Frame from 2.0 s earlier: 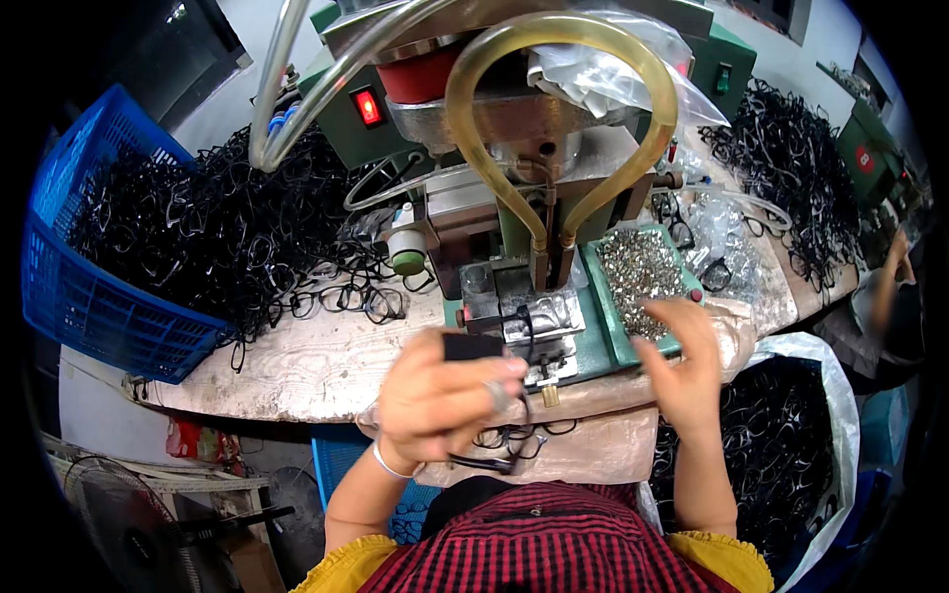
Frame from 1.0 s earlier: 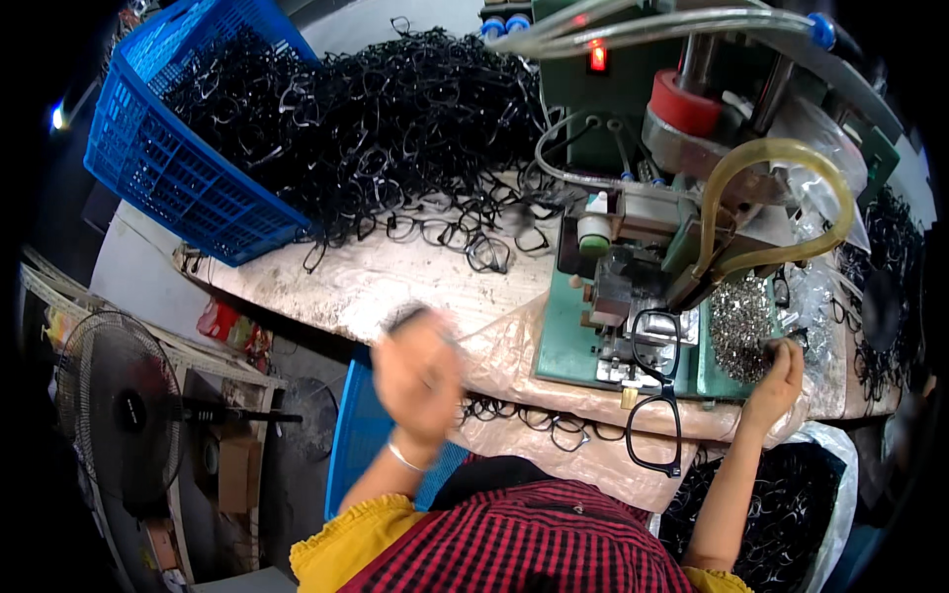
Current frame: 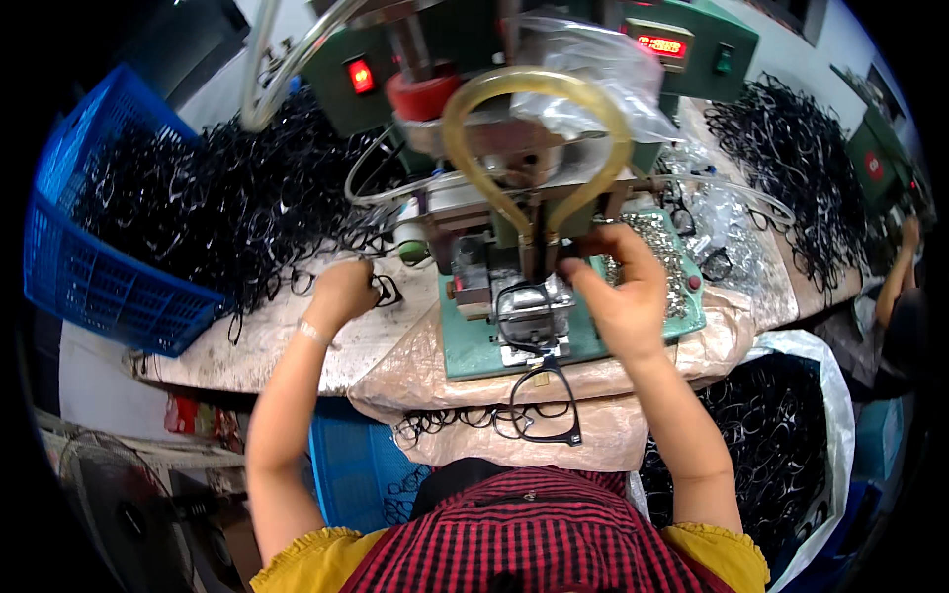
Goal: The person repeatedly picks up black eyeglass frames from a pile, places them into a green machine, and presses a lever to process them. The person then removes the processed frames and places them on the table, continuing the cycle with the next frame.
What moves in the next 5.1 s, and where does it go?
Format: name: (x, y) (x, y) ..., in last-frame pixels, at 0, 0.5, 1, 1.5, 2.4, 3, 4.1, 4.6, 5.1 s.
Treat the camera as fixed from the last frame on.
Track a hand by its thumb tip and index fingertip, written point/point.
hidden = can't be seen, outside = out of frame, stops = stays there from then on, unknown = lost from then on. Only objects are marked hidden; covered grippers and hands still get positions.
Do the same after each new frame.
black eyeglass frame: (371, 288) (368, 309) (552, 360) (539, 361) (539, 361) hidden hidden hidden hidden
black eyeglass frame: hidden hidden hidden hidden (355, 366) (404, 260) (557, 358) (547, 360) (547, 360)
black eyeglass frame: (311, 279) (311, 279) (311, 279) (311, 279) (311, 279) (311, 279) (311, 279) (315, 288) (334, 284)
left hand: (363, 292)/(359, 287) (345, 310)/(357, 303) (541, 384)/(549, 369) (539, 449)/(550, 437) (308, 348)/(342, 367) (352, 260)/(378, 267) (582, 440)/(549, 410) (305, 289)/(308, 272) (336, 268)/(336, 274)
right hand: (573, 271)/(580, 247) (538, 279)/(564, 221) (642, 277)/(649, 266) (653, 271)/(654, 259) (648, 287)/(649, 276) (537, 277)/(568, 224) (622, 264)/(625, 252) (642, 246)/(642, 237) (667, 320)/(668, 306)

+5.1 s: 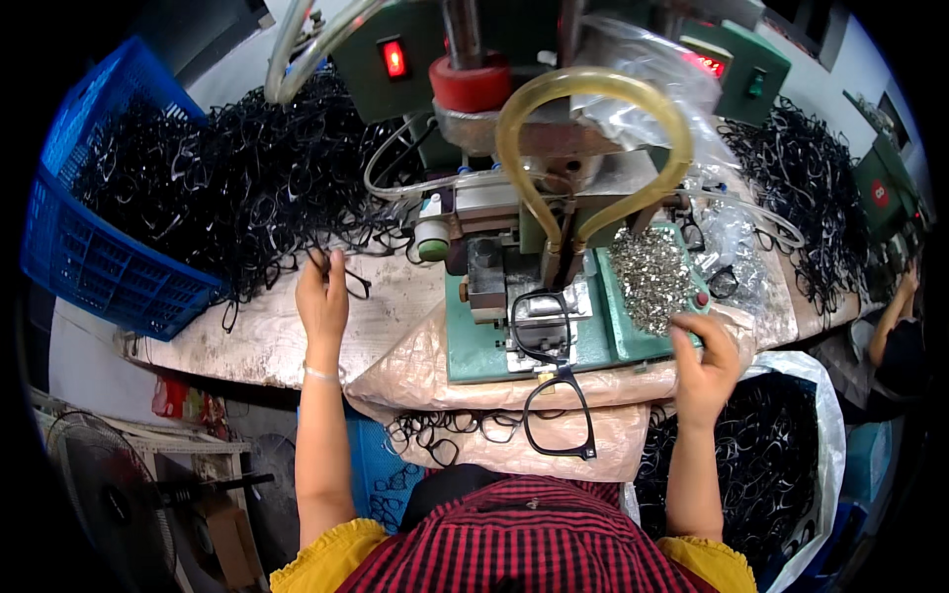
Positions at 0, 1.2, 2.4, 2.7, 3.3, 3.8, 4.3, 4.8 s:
black eyeglass frame: (338, 273) (554, 367) (554, 369) (554, 369) hidden hidden hidden hidden
black eyeglass frame: hidden hidden (342, 305) (374, 273) (374, 328) (559, 364) (551, 370) (551, 370)
left hand: (342, 257)/(341, 264) (563, 351)/(580, 376) (340, 282)/(339, 289) (362, 264)/(362, 259) (299, 368)/(289, 342) (544, 387)/(558, 376) (309, 365)/(307, 356) (352, 322)/(341, 308)
right hand: (675, 333)/(678, 320) (653, 284)/(660, 279) (698, 343)/(700, 333) (611, 294)/(616, 272) (558, 283)/(578, 232) (649, 293)/(654, 284) (694, 291)/(694, 280) (677, 323)/(682, 314)

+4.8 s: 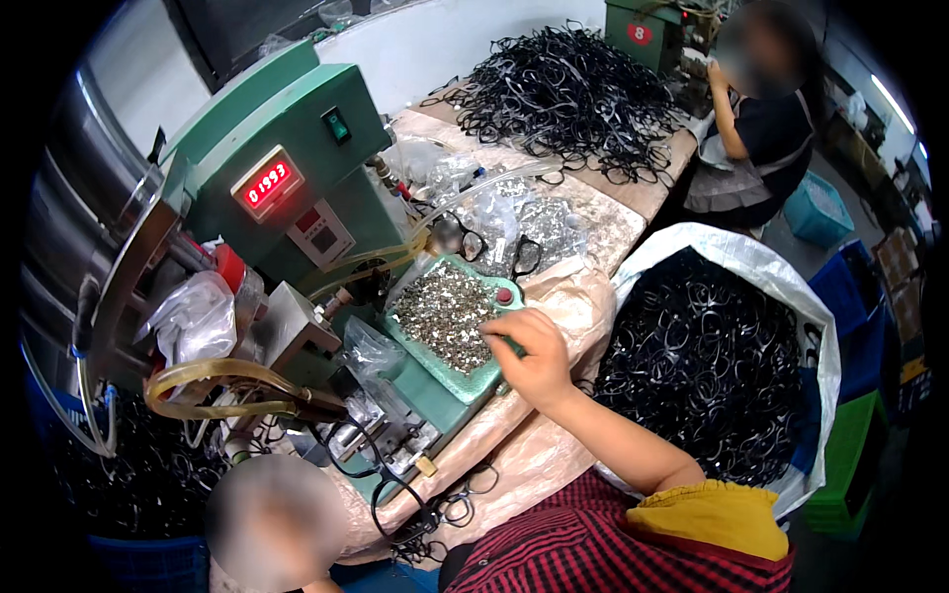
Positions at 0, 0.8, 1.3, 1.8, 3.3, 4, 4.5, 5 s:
clear eyeglass frame: hidden (286, 481) (408, 461) (413, 455) (402, 461) (402, 461) hidden hidden
black eyeglass frame: hidden hidden (226, 484) (226, 484) (264, 506) (201, 450) (385, 469) (397, 477)
left hand: (297, 508)/(281, 504) (208, 556)/(248, 513) (446, 513)/(390, 513) (430, 502)/(396, 495) (253, 512)/(254, 508) (208, 473)/(204, 452) (399, 488)/(404, 475) (400, 491)/(403, 478)
right hand: (493, 340)/(490, 331) (351, 401)/(346, 348) (490, 357)/(484, 331) (448, 320)/(443, 311) (359, 375)/(352, 331) (347, 401)/(344, 338) (471, 325)/(469, 306) (502, 269)/(502, 251)

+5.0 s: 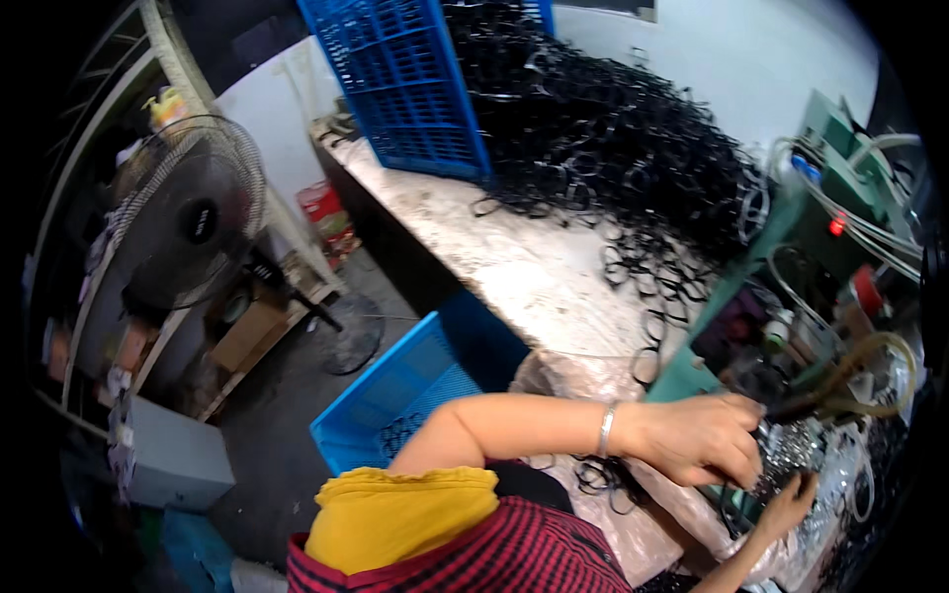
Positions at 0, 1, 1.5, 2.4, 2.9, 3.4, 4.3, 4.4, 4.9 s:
black eyeglass frame: hidden hidden (609, 328) (680, 459) (692, 478) (692, 478) hidden hidden hidden
black eyeglass frame: hidden hidden hidden hidden hidden (629, 307) (750, 365) (738, 366) (461, 447)
left hand: (716, 482)/(736, 486) (644, 388)/(656, 376) (640, 313)/(634, 316) (711, 473)/(731, 475) (651, 299)/(649, 283) (642, 316)/(643, 308) (826, 313)/(779, 337) (803, 279)/(773, 316) (513, 438)/(519, 431)
right hand: (801, 479)/(812, 474) (767, 531)/(774, 524) (771, 421)/(796, 409) (777, 470)/(787, 466) (790, 494)/(795, 487) (771, 515)/(777, 511) (776, 411)/(803, 394) (773, 416)/(804, 393) (753, 537)/(765, 521)

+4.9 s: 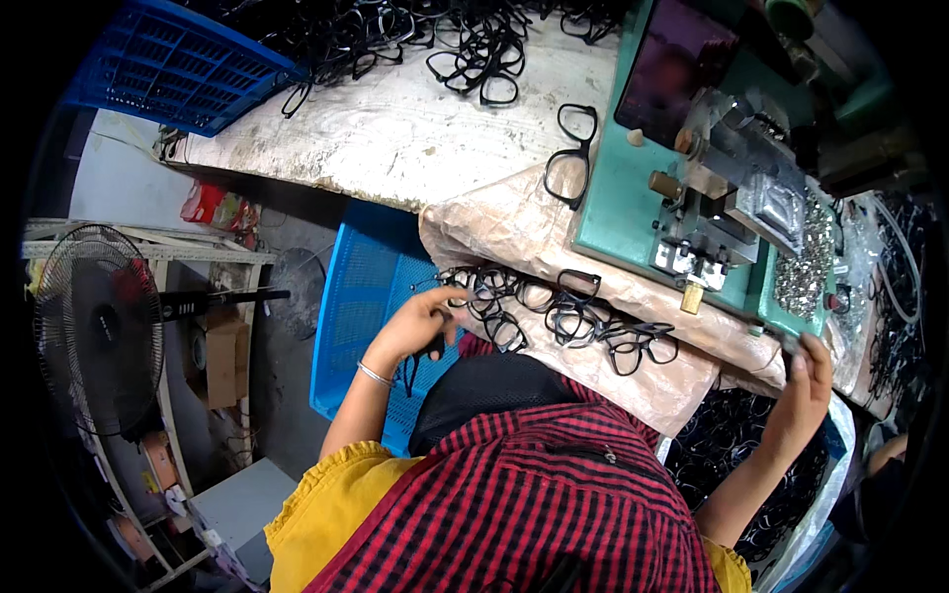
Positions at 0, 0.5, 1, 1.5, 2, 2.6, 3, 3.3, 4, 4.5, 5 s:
black eyeglass frame: (423, 344) (489, 337) (498, 141) (896, 347) (858, 326) (824, 314) (824, 318) (824, 318) (824, 318) (824, 318) hidden
black eyeglass frame: hidden hidden hidden hidden hidden hidden hidden (525, 36) (512, 83) outside (738, 36)
left hand: (464, 313)/(470, 299) (530, 340)/(494, 345) (499, 175)/(458, 192) (829, 323)/(826, 283) (785, 288)/(810, 280) (758, 320)/(797, 289) (527, 50)/(544, 33) (517, 44)/(530, 24) (510, 86)/(518, 80) (787, 11)/outside (720, 65)/(694, 27)
right hand: (796, 360)/(805, 337) (770, 336)/(773, 319) (789, 325)/(792, 310) (797, 290)/(808, 289) (802, 265)/(808, 266) (818, 234)/(822, 239) (813, 232)/(816, 229) (808, 288)/(813, 282) (793, 197)/(814, 175) (796, 191)/(821, 153) (786, 197)/(820, 176)

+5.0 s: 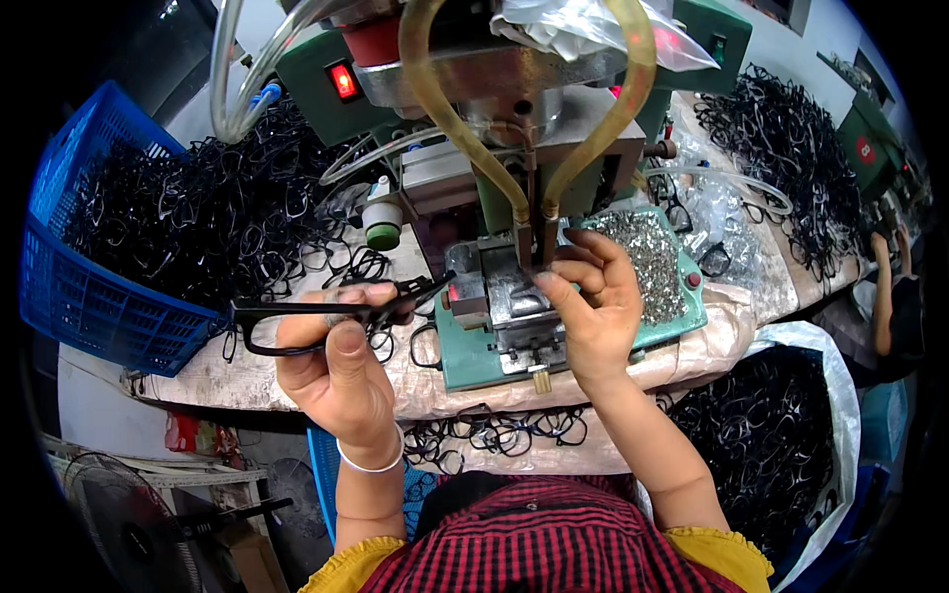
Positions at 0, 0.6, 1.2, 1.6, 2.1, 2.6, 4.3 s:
black eyeglass frame: (348, 314) (358, 257) (547, 368) (542, 369) (542, 369) (542, 369) hidden
black eyeglass frame: hidden hidden hidden hidden (386, 303) (363, 291) (542, 371)
left hand: (348, 337)/(341, 315) (381, 284)/(382, 267) (543, 386)/(552, 375) (412, 409)/(402, 390) (382, 328)/(395, 322) (353, 288)/(362, 290) (463, 322)/(440, 289)
right hand: (540, 281)/(572, 233) (547, 302)/(573, 235) (647, 274)/(650, 264) (648, 284)/(651, 270) (630, 250)/(632, 236) (594, 273)/(598, 261) (671, 276)/(672, 269)

